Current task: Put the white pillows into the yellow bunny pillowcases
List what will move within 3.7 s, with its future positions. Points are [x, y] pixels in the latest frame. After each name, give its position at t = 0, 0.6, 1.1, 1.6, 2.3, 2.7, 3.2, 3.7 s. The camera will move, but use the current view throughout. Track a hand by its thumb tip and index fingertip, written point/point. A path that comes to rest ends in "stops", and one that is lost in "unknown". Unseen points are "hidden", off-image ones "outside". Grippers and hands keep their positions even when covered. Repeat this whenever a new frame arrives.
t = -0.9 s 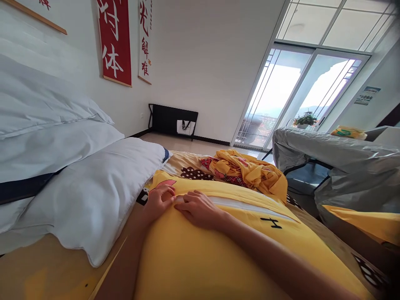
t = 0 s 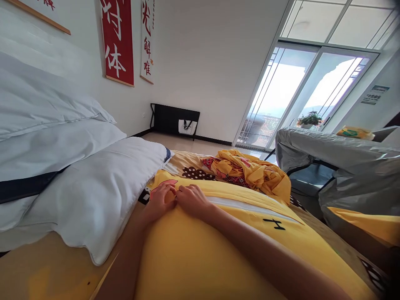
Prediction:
yellow bunny pillowcase with pillow inside: [235, 246] [235, 245] [231, 248] [233, 254] [233, 249] [238, 251] [238, 252] [240, 254]
left hand: [177, 199]/[177, 195] [175, 199]/[176, 195] [175, 198]/[177, 195] [176, 201]/[181, 198] [202, 190]/[202, 196] stops
right hand: [181, 198]/[179, 199] [186, 196]/[186, 198] [199, 195]/[201, 198] [214, 197]/[216, 201] [206, 195]/[207, 197] [205, 196]/[203, 194] [208, 201]/[207, 196] [211, 202]/[209, 201]

